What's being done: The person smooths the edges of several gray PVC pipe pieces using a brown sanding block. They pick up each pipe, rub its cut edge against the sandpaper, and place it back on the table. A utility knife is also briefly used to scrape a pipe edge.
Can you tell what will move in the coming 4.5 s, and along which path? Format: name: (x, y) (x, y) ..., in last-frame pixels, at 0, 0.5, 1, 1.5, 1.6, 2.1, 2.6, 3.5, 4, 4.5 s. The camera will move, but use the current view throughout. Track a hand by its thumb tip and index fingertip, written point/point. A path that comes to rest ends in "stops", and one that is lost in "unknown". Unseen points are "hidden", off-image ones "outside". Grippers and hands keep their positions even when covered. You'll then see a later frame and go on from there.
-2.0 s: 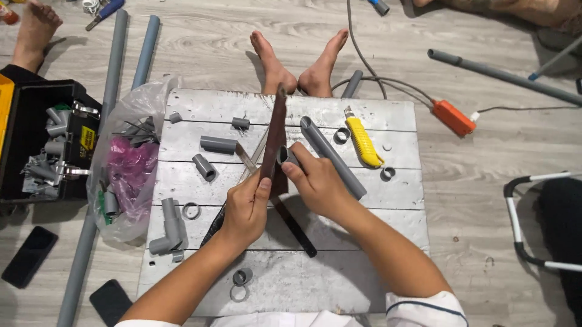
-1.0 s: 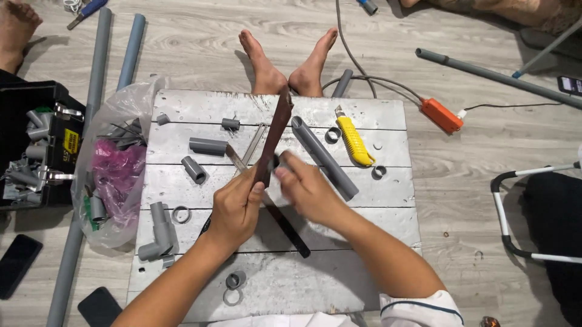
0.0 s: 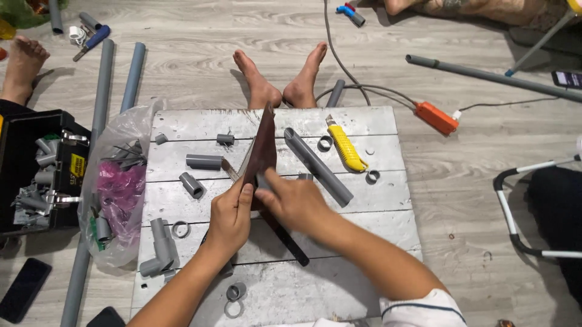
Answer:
gray PVC pipe piece: (271, 183) (269, 185) (268, 182) (269, 184) (273, 170) (271, 173) (272, 172) (271, 177) (271, 177) (270, 172)
right hand: (260, 194)/(269, 183) (259, 198)/(266, 182) (261, 192)/(267, 177) (262, 192)/(269, 183) (266, 179)/(274, 168) (264, 183)/(271, 170) (265, 183)/(271, 168) (263, 188)/(271, 177) (263, 186)/(266, 175) (265, 181)/(271, 167)

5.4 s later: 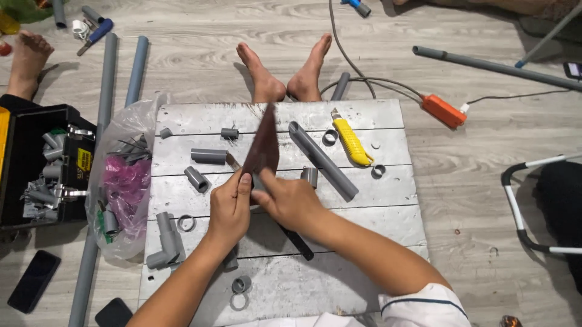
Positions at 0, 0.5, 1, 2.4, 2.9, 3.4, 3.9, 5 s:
gray PVC pipe piece: (264, 185) (260, 182) (260, 178) (274, 164) (272, 165) (268, 166) (268, 169) (275, 165)
left hand: (245, 174)/(260, 184) (242, 172)/(258, 190) (241, 171)/(256, 188) (243, 173)/(257, 192) (243, 172)/(258, 183) (242, 172)/(258, 177) (249, 177)/(259, 161) (253, 183)/(260, 161)
right hand: (255, 196)/(262, 181) (255, 194)/(264, 179) (257, 187)/(262, 171) (271, 173)/(277, 156) (267, 177)/(272, 158) (265, 179)/(271, 159) (266, 182)/(271, 164) (268, 174)/(271, 158)

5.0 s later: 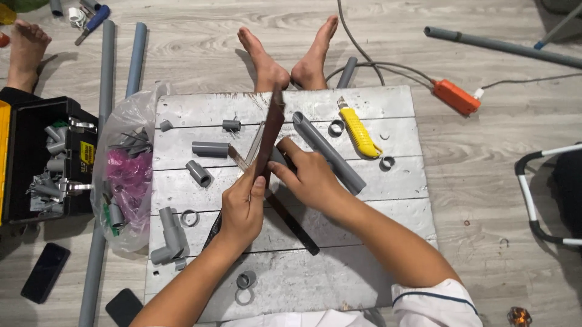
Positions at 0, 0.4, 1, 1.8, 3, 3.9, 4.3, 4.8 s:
brown sandpaper sheet: (270, 136) (268, 137) (265, 133) (266, 135) (269, 139) (283, 165) (279, 171) (286, 181)
gray PVC pipe piece: (280, 158) (272, 177) (275, 158) (270, 169) (273, 170) (323, 154) (325, 144) (311, 152)
left hand: (257, 177)/(265, 153) (253, 176)/(260, 152) (255, 174)/(267, 159) (251, 170)/(267, 162) (256, 174)/(267, 161) (267, 173)/(269, 150) (263, 178)/(274, 165) (272, 196)/(279, 184)
right hand: (272, 168)/(276, 150) (264, 185)/(268, 165) (271, 169)/(279, 154) (269, 181)/(275, 169) (271, 182)/(275, 168) (316, 150)/(298, 126) (334, 129)/(317, 126) (296, 169)/(304, 157)

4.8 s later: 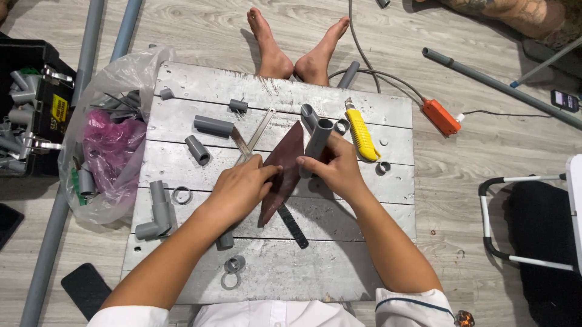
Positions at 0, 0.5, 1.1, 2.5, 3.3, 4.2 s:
brown sandpaper sheet: (283, 173) (290, 183) (292, 185) (292, 185) (293, 185) (280, 178)
gray PVC pipe piece: (316, 147) (309, 154) (306, 159) (303, 166) (330, 130) (307, 142)
left hand: (266, 185)/(274, 174) (280, 206)/(282, 184) (279, 208)/(290, 194) (280, 209)/(287, 197) (293, 178)/(299, 163) (285, 181)/(274, 153)
right hand: (298, 163)/(307, 151) (298, 152)/(313, 146) (297, 158)/(308, 148) (295, 169)/(301, 159) (339, 125)/(348, 124) (288, 181)/(298, 167)

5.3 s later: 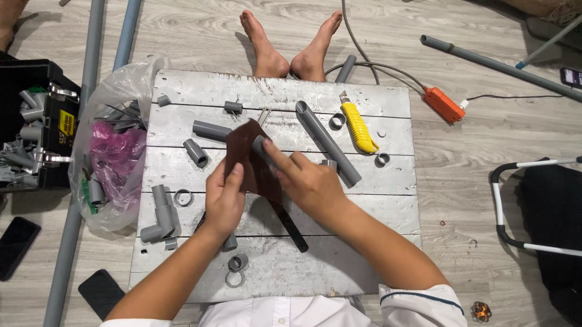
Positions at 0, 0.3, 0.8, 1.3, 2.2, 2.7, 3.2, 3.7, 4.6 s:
gray PVC pipe piece: (271, 156) (264, 163) (264, 165) (258, 175) (266, 162) (260, 171) (260, 176) (258, 174) (262, 165)
left hand: (236, 166)/(252, 155) (234, 169)/(252, 157) (232, 172)/(253, 163) (229, 173)/(252, 166) (235, 173)/(257, 169) (234, 170)/(257, 170) (231, 169)/(255, 169) (229, 173)/(252, 172) (229, 177)/(254, 177)
right hand: (279, 170)/(266, 141) (273, 178)/(258, 153) (272, 179)/(258, 150) (266, 187)/(251, 159) (274, 174)/(260, 147) (267, 183)/(253, 155) (267, 190)/(251, 164) (268, 187)/(252, 161) (270, 178)/(258, 152)

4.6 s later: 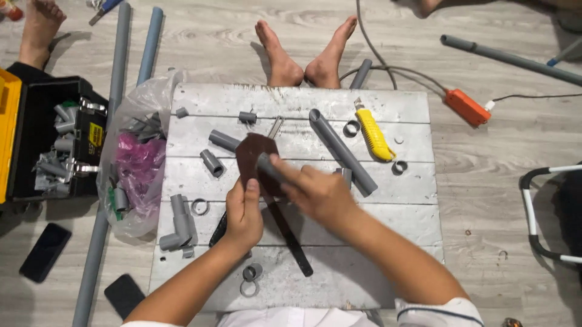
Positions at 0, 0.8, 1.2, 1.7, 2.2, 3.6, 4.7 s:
gray PVC pipe piece: (276, 173) (285, 182) (280, 187) (283, 177) (281, 172) (272, 181) (277, 180)
right hand: (283, 185)/(271, 160) (283, 195)/(273, 164) (277, 201)/(268, 169) (280, 189)/(272, 157) (280, 187)/(273, 154) (277, 194)/(264, 162) (281, 197)/(270, 165)

